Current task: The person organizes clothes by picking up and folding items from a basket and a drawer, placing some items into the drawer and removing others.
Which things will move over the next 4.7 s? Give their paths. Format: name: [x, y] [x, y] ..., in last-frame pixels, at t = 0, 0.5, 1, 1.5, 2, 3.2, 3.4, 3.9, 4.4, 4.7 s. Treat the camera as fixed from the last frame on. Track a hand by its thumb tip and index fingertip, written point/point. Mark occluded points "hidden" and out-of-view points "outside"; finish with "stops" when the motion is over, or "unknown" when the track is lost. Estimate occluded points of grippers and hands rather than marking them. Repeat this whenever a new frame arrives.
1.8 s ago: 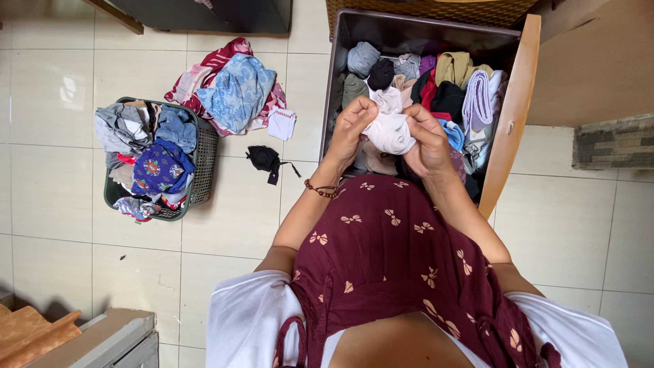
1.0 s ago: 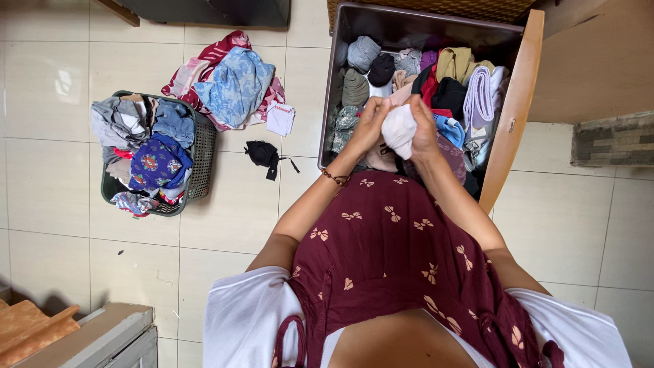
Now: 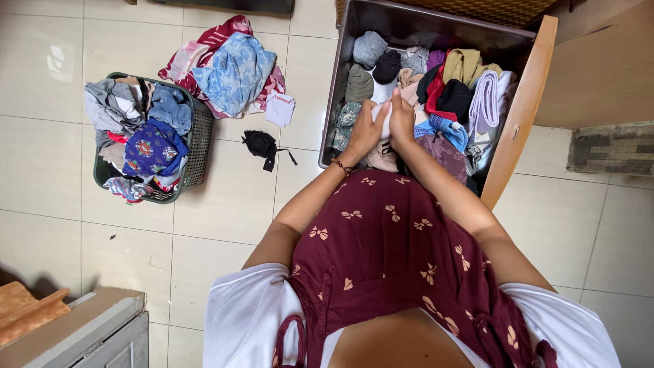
white socks: [382, 118] [394, 57] [394, 52] stops
green patterned socks: [345, 123] [345, 123] [343, 118] [358, 83] [360, 102] [360, 90] [356, 102] [346, 108] stops
gray socks with red band: hidden [373, 111] [373, 111] [373, 111] [373, 111] [373, 111] [373, 111] [373, 111] [367, 110] [383, 70]
left hand: [388, 106]/[378, 108] [335, 105]/[334, 100] [332, 111]/[331, 106] [369, 120]/[358, 80] [357, 112]/[375, 105] [321, 89]/[321, 79] [316, 97]/[318, 87] [360, 137]/[361, 123] [357, 141]/[354, 102] [357, 140]/[350, 101]
right hand: [399, 90]/[386, 103] [421, 59]/[416, 57] [365, 124]/[367, 117] [413, 72]/[406, 74] [411, 75]/[389, 64] [376, 97]/[373, 87] [365, 106]/[366, 97] [355, 123]/[356, 120] [375, 113]/[374, 99] [386, 70]/[393, 58]

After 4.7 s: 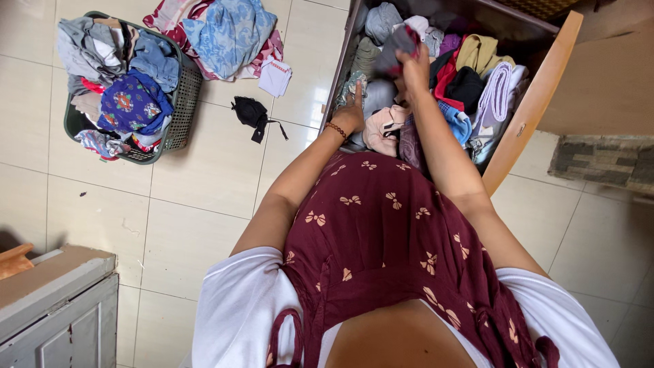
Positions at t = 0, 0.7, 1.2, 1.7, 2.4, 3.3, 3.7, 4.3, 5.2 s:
green patterned socks: [353, 88] [356, 89] [358, 102] stops
gray socks with red band: [398, 51] [383, 29] stops
pink socks with black edge: [413, 81] [413, 81] [413, 81] [413, 81] [420, 50] [415, 93] [409, 103] [578, 114] [525, 116]
left hand: [360, 123]/[356, 81] [364, 130]/[367, 87] [373, 132]/[372, 113] [366, 121]/[376, 104] [402, 48]/[402, 43] [402, 71]/[411, 56] [363, 52]/[366, 37] [292, 69]/[294, 62] [405, 106]/[409, 109]
right hand: [400, 51]/[408, 39] [401, 132]/[394, 131] [397, 143]/[396, 132] [405, 155]/[406, 150] [411, 159]/[413, 149] [397, 125]/[424, 89] [426, 127]/[411, 122] [595, 123]/[587, 125] [535, 137]/[536, 116]

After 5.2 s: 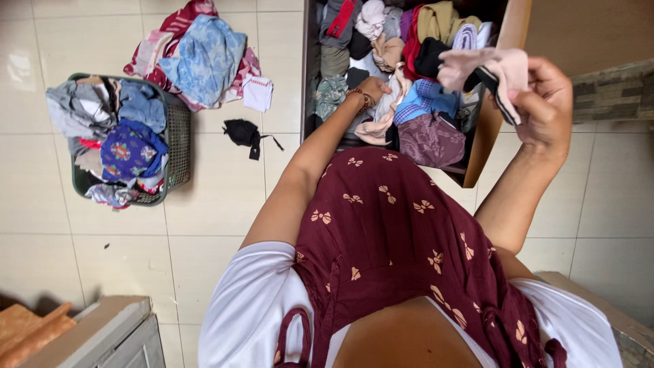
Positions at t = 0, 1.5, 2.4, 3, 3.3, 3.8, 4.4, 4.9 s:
pink socks with black edge: [490, 74] [475, 70] [474, 76] [472, 77] [473, 75] [461, 112] [368, 135] [368, 135]
pink socks with black pattern: hidden [348, 67] [317, 28] [373, 57] [405, 18] [390, 47] stops
khaki socks: [440, 21] [440, 21] [440, 21] [440, 21] [440, 21] [440, 21] [446, 13] [364, 73]
left hand: [388, 87]/[393, 90] [313, 60]/[333, 50] [314, 43]/outside [364, 38]/[352, 24] [389, 16]/[378, 9] [399, 122]/[419, 74] [359, 95]/[367, 76] [323, 69]/[349, 60]
right hand: [513, 92]/[510, 71] [490, 89]/[490, 65] [487, 94]/[487, 72] [486, 97]/[485, 76] [486, 97]/[485, 76] [471, 127]/[464, 120] [425, 26]/[420, 19] [386, 137]/[377, 129]

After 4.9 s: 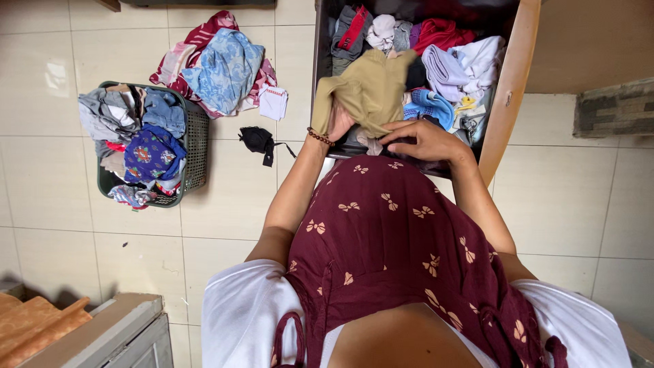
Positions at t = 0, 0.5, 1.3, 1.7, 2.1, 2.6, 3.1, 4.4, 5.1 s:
khaki socks: [370, 89] [350, 133] [395, 123] [408, 110] [369, 116] [371, 98] [376, 93] [379, 88] [356, 63]
left hand: [331, 85]/[357, 76] [336, 122]/[363, 101] [362, 135]/[367, 105] [393, 114]/[389, 105] [373, 85]/[376, 74] [361, 82]/[361, 55] [375, 96]/[368, 81] [381, 81]/[376, 79] [353, 72]/[357, 55]
right hand: [391, 150]/[382, 142] [417, 105]/[389, 77] [411, 128]/[411, 114] [411, 92]/[420, 80] [375, 120]/[381, 102] [377, 115]/[395, 89] [408, 80]/[408, 55] [381, 90]/[392, 78] [390, 89]/[369, 85]

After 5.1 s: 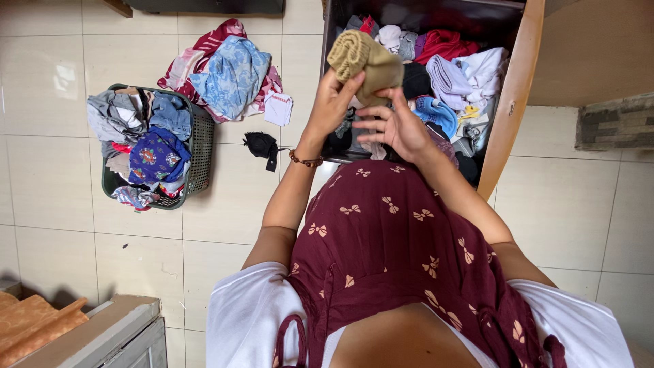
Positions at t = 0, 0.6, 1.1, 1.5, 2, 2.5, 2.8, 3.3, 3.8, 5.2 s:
khaki socks: [365, 65] [418, 109] [416, 112] [387, 114] [370, 141] [370, 135] [385, 129] [396, 131] [301, 112] [368, 86]
left hand: [361, 75]/[365, 58] [405, 146]/[406, 112] [393, 136]/[398, 121] [374, 132]/[375, 114] [357, 153]/[366, 135] [367, 144]/[370, 127] [377, 137]/[370, 131] [361, 118]/[366, 129] [345, 115]/[352, 105] [347, 82]/[327, 56]
right hand: [397, 91]/[376, 87] [443, 75]/[432, 49] [428, 79]/[424, 70] [411, 108]/[401, 103] [380, 174]/[367, 125] [373, 165]/[369, 121] [380, 157]/[391, 118] [417, 132]/[400, 101] [401, 115]/[392, 106] [403, 117]/[396, 106]

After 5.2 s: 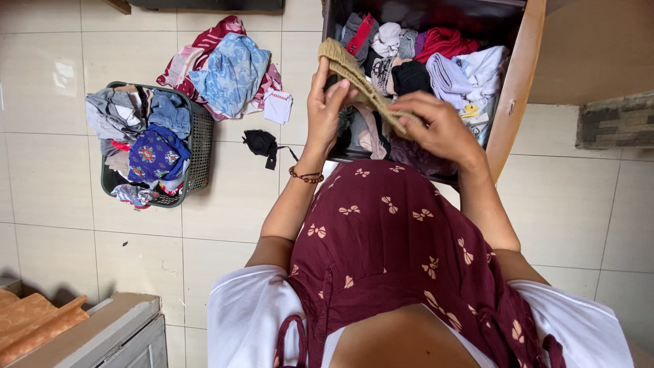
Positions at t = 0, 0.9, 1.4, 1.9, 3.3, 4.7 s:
khaki socks: [366, 87] [381, 127] [381, 101] [396, 102] [413, 86] [406, 101]
left hand: [346, 83]/[325, 57] [353, 128]/[380, 97] [378, 108]/[376, 70] [404, 105]/[389, 83] [359, 93]/[370, 38] [388, 95]/[389, 88]
right hand: [402, 118]/[394, 107] [397, 118]/[402, 105] [395, 105]/[417, 67] [400, 99]/[422, 87] [427, 101]/[442, 67] [426, 99]/[418, 85]

